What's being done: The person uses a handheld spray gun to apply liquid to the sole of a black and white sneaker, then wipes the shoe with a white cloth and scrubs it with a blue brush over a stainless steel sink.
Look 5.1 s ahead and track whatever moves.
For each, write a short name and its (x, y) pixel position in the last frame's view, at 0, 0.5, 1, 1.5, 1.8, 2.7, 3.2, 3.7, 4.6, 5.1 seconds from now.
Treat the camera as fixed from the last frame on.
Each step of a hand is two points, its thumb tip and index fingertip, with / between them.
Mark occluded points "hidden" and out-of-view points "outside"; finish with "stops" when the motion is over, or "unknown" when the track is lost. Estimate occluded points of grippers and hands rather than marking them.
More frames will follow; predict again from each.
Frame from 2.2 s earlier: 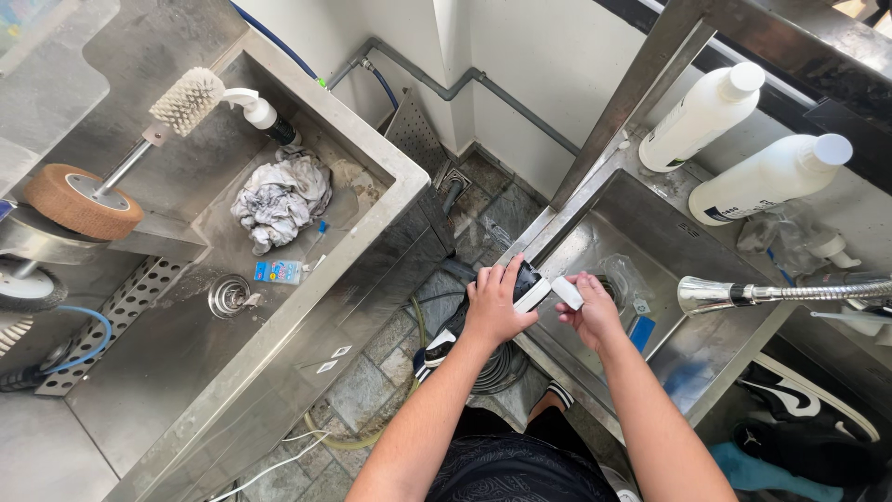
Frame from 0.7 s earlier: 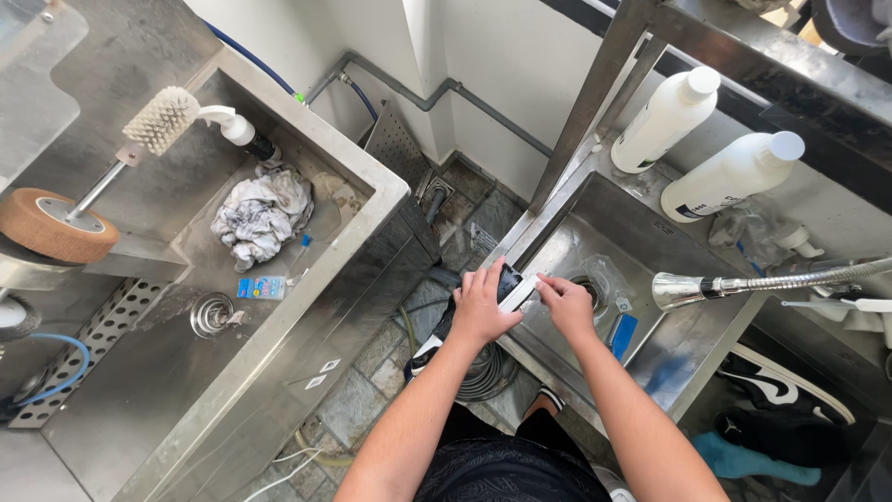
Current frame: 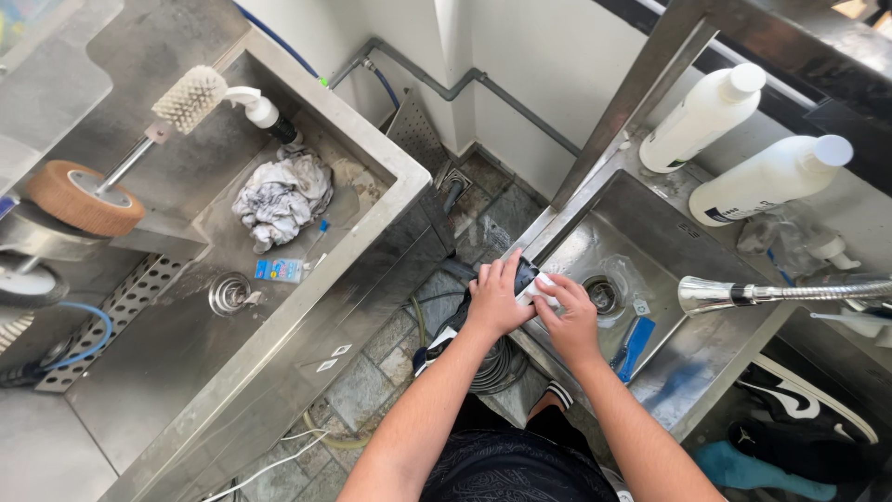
black and white sneaker: (488, 307) (492, 298) (500, 285) (499, 287) (499, 287) (489, 280) (486, 276) (490, 281) (510, 262) (512, 262)
small white sponge: (545, 286) (550, 274) (517, 296) (507, 298) (506, 296) (545, 255) (525, 262) (506, 284) (501, 293) (518, 284)
left hand: (539, 307)/(516, 250) (495, 332)/(471, 278) (501, 317)/(499, 266) (504, 317)/(499, 267) (501, 313)/(499, 264) (499, 314)/(483, 263) (497, 314)/(483, 263) (497, 313)/(475, 266) (494, 320)/(483, 273) (494, 321)/(484, 273)
right hand: (537, 302)/(539, 285) (546, 280)/(554, 262) (513, 312)/(514, 297) (515, 306)/(515, 290) (515, 301)/(517, 291) (537, 262)/(543, 250) (521, 275)/(520, 264) (505, 301)/(501, 285) (508, 303)/(505, 290) (510, 293)/(509, 280)

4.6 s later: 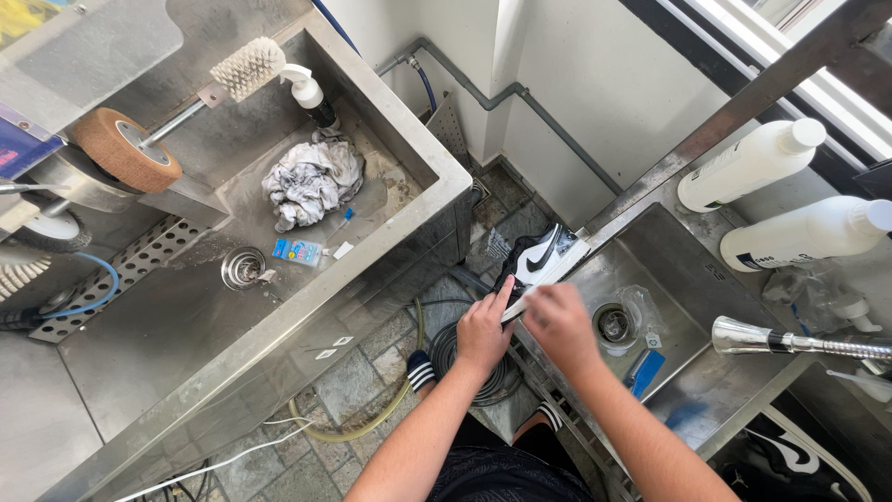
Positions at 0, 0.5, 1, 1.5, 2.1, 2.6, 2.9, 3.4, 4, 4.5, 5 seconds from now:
black and white sneaker: (538, 268) (540, 268) (537, 268) (538, 265) (543, 264) (563, 275) (569, 279) (588, 277) (548, 302) (512, 312) (496, 317)
small white sponge: (530, 296) (547, 290) (563, 262) (515, 301) (598, 240) (576, 300) (599, 310) (585, 324) (605, 311) (587, 335) (586, 322)
left hand: (513, 323)/(510, 274) (514, 324)/(513, 274) (514, 324)/(512, 273) (510, 325)/(508, 274) (507, 325)/(506, 272) (538, 321)/(534, 291) (549, 325)/(552, 298) (568, 321)/(575, 295) (587, 331)/(592, 302) (574, 326)/(590, 298) (560, 326)/(567, 297)
right hand: (536, 307)/(534, 294) (538, 298)/(540, 284) (558, 279)/(556, 267) (519, 315)/(521, 303) (594, 241)/(599, 234) (564, 310)/(571, 295) (581, 310)/(589, 299) (583, 327)/(594, 313) (608, 317)/(607, 303) (588, 342)/(592, 327) (585, 325)/(588, 311)

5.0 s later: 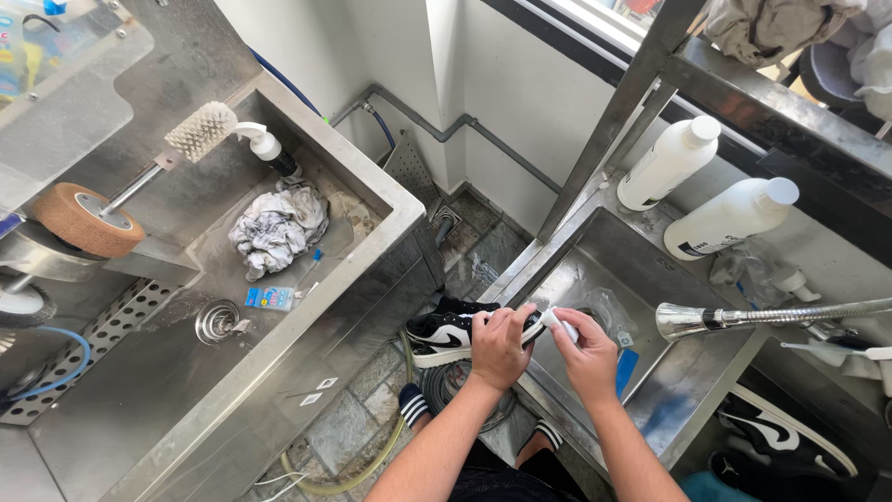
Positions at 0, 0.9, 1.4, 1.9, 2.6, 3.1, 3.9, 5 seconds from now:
small white sponge: (559, 323) (561, 323) (566, 318) (554, 322) (550, 319) (554, 311) (550, 322) (565, 300)
left hand: (533, 331)/(530, 302) (533, 333)/(534, 309) (534, 329)/(534, 303) (534, 329)/(536, 303) (532, 329)/(525, 303) (534, 332)/(529, 304) (525, 330)/(513, 302) (499, 339)/(501, 290)
right hand: (558, 326)/(560, 313) (552, 322)/(553, 308) (553, 317)/(557, 307) (550, 322)/(552, 314) (541, 326)/(543, 318) (556, 307)/(552, 305) (542, 324)/(550, 311) (558, 307)/(566, 292)

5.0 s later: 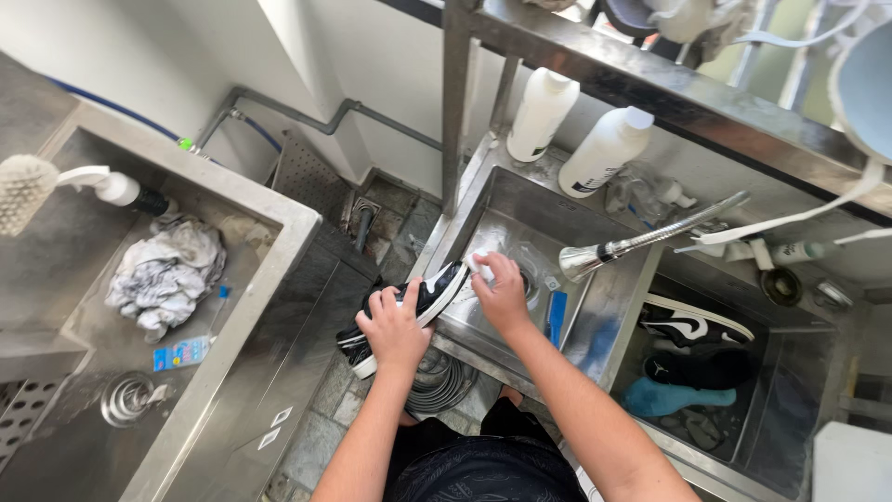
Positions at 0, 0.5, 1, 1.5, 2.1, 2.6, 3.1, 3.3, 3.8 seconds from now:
black and white sneaker: (404, 315) (404, 319) (411, 315) (410, 313) (419, 296) (413, 307) stops
small white sponge: (481, 268) (469, 276) (471, 263) (476, 260) (449, 283) (431, 321) (449, 306) (469, 284) (468, 289)
left hand: (430, 327)/(416, 279) (430, 329)/(415, 281) (437, 324)/(421, 277) (437, 323)/(419, 274) (420, 322)/(378, 287) (401, 313)/(381, 324) (403, 316)/(384, 321) (407, 313)/(382, 320) (425, 319)/(379, 323)
right hand: (477, 277)/(480, 260) (463, 287)/(468, 271) (464, 275)/(462, 262) (470, 261)/(474, 256) (448, 299)/(444, 286) (427, 330)/(424, 316) (448, 310)/(443, 297) (465, 289)/(463, 278) (461, 281)/(468, 272)

